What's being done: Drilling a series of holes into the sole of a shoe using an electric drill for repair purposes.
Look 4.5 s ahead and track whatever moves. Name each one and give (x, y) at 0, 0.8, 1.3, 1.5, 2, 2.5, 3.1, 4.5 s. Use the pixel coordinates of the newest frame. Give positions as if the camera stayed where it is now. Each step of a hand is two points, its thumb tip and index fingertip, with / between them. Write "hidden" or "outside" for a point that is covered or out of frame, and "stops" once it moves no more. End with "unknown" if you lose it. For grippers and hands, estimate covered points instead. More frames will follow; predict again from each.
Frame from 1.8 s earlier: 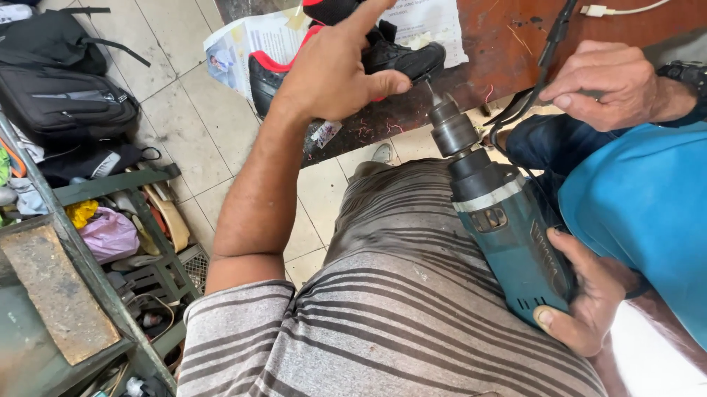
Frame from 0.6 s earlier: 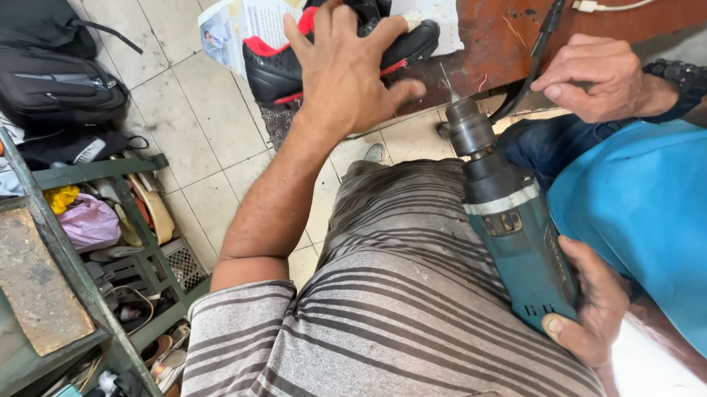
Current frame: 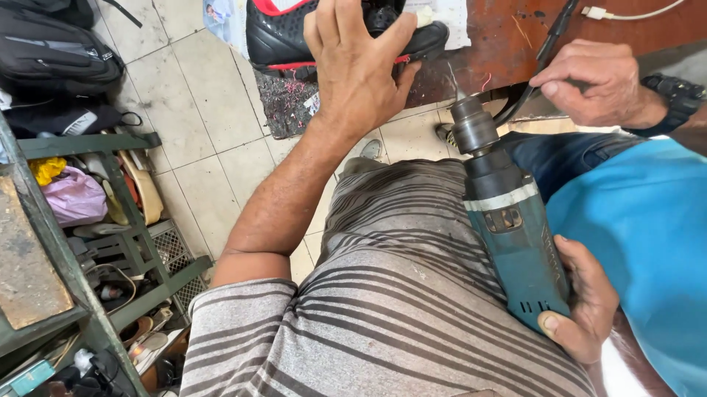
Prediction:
teal electric drill: (508, 221) (508, 221) (490, 229) (486, 234) (474, 248) (464, 239) (411, 241) (328, 237)
left hand: (411, 62)/(403, 23) (408, 90)/outside (470, 230)/(485, 185) (464, 236)/(482, 194) (445, 251)/(475, 207) (426, 239)/(468, 193) (373, 238)/(420, 186) (293, 225)/(352, 194)
right hand: (550, 314)/(564, 238) (551, 321)/(565, 242) (525, 327)/(547, 250) (516, 337)/(543, 260) (497, 371)/(522, 261) (466, 353)/(515, 261) (404, 322)/(458, 253) (306, 304)/(344, 274)

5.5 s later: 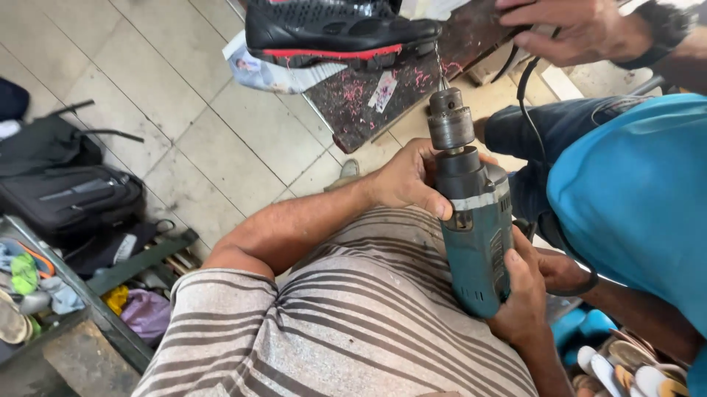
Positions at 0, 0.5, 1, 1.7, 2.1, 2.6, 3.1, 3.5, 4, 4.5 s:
teal electric drill: (475, 216) (486, 228) (487, 221) (489, 213) (489, 212) (492, 213) (480, 212) (510, 235) (513, 220) (505, 211)
black and red shoe: (338, 29) (338, 29) (340, 33) (342, 39) (343, 38) (338, 38) (342, 31) (332, 46) (340, 43) (336, 35)
left hand: (451, 215)/(491, 163) (440, 221)/(461, 168) unknown
right hand: (494, 271)/(512, 232) (473, 302)/(536, 272) (482, 304)/(541, 267) (488, 298)/(545, 250) (487, 295)/(546, 241) (493, 297)/(554, 241) (498, 297)/(540, 242) (509, 312)/(534, 301) (518, 305)/(586, 266) (515, 303)/(577, 263)

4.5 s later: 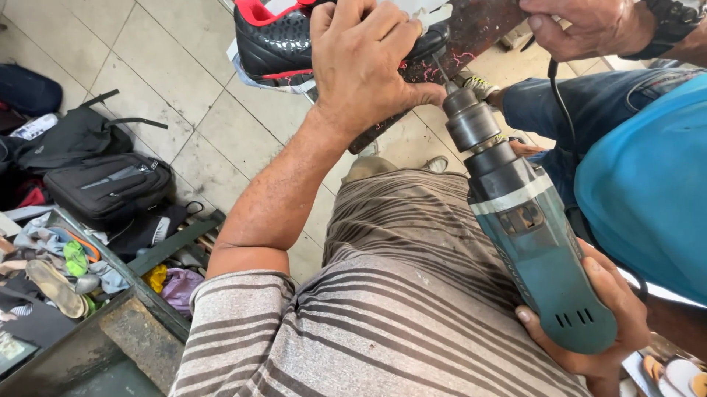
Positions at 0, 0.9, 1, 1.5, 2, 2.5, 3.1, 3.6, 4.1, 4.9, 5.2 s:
teal electric drill: (521, 218) (521, 224) (524, 223) (523, 223) (517, 222) (520, 223) (521, 230) (519, 226) (521, 226) (523, 231) (526, 234)
left hand: (452, 106)/(406, 37) (446, 115)/(405, 35) (446, 117)/(404, 35) (446, 117)/(408, 35) (444, 118)/(408, 32) (443, 126)/(410, 31) (440, 129)/(409, 35) (446, 117)/(411, 35) stops
right hand: (528, 313)/(596, 286) (523, 317)/(576, 297) (520, 314)/(575, 293) (517, 306)/(524, 326) (511, 309)/(525, 319) (510, 306)/(523, 324) (511, 308)/(527, 323) (515, 312)/(527, 315) (515, 308)/(534, 308) (512, 311)/(533, 314) (520, 328)/(599, 274)

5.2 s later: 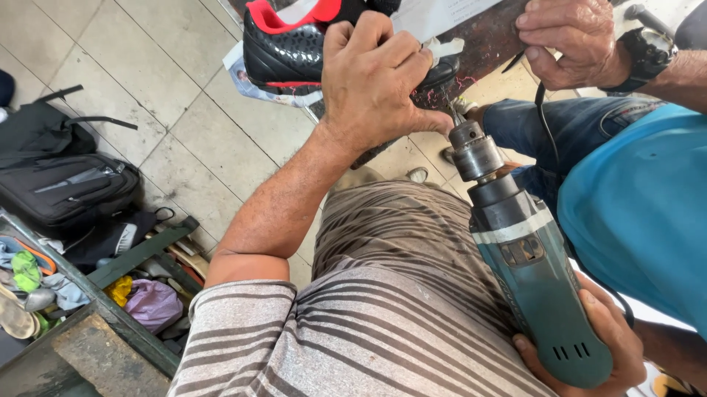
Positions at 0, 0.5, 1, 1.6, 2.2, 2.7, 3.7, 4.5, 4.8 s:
teal electric drill: (523, 249) (542, 256) (544, 250) (528, 233) (527, 249) (557, 260) (540, 240) (535, 238) (534, 239)
black and red shoe: (339, 49) (340, 51) (341, 48) (343, 57) (339, 58) (337, 56) (355, 76) stops
left hand: (459, 136)/(412, 67) (445, 76)/(419, 62) (441, 74)/(410, 82) (446, 88)/(427, 67) (429, 89)/(421, 57) (421, 92)/(433, 52) (460, 157)/(439, 71) stops
right hand: (517, 340)/(595, 289) (545, 354)/(618, 276) (552, 361)/(623, 280) (546, 348)/(606, 270) (542, 361)/(606, 285) (576, 366)/(633, 295) (582, 350)/(587, 351) (559, 334)/(587, 343) (557, 334)/(586, 344)

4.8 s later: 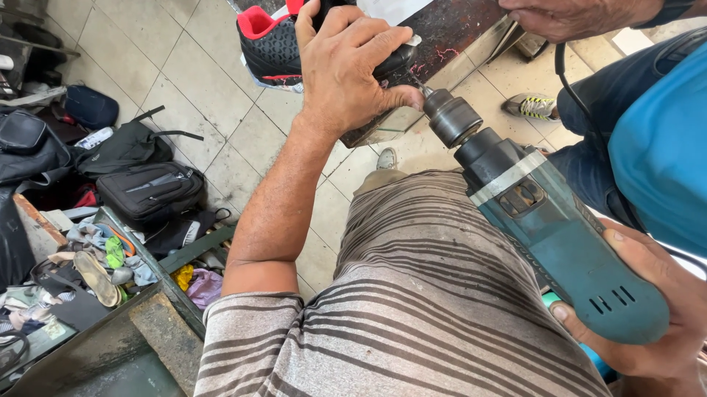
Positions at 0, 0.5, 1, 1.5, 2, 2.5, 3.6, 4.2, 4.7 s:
teal electric drill: (524, 201) (527, 202) (531, 201) (522, 192) (526, 203) (562, 204) (498, 197) (494, 204) (512, 203)
black and red shoe: (318, 44) (316, 45) (313, 43) (320, 43) (318, 51) (324, 53) (261, 114) (278, 130) (286, 122)
left hand: (425, 107)/(405, 35) (426, 110)/(406, 38) (421, 93)/(404, 42) (424, 83)/(407, 34) (425, 102)/(407, 36) (424, 103)/(408, 47) (313, 111)/(297, 97) (317, 138)/(315, 111) (368, 154)/(336, 98)
right hand: (554, 305)/(575, 308) (575, 310)/(572, 314) (600, 311)/(570, 309) (566, 303)/(580, 307) (624, 285)/(590, 274) (618, 331)/(661, 235) (560, 300)/(577, 227) (541, 280)/(498, 295) (547, 281)/(563, 273)

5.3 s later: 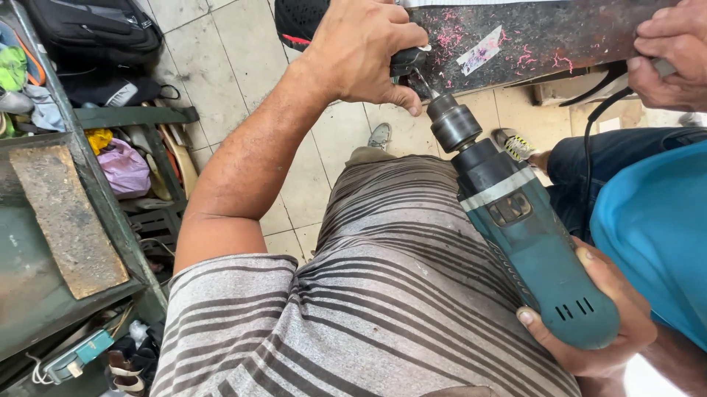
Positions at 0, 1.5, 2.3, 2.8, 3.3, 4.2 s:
left hand: (423, 123)/(409, 48) (429, 98)/(411, 50) (426, 96)/(412, 48) (426, 98)/(408, 50) (424, 94)/(403, 50) (414, 86)/(395, 55)
right hand: (528, 306)/(590, 257) (526, 309)/(585, 263) (515, 305)/(534, 315) (523, 305)/(580, 263) (513, 300)/(509, 324) (521, 304)/(510, 327)

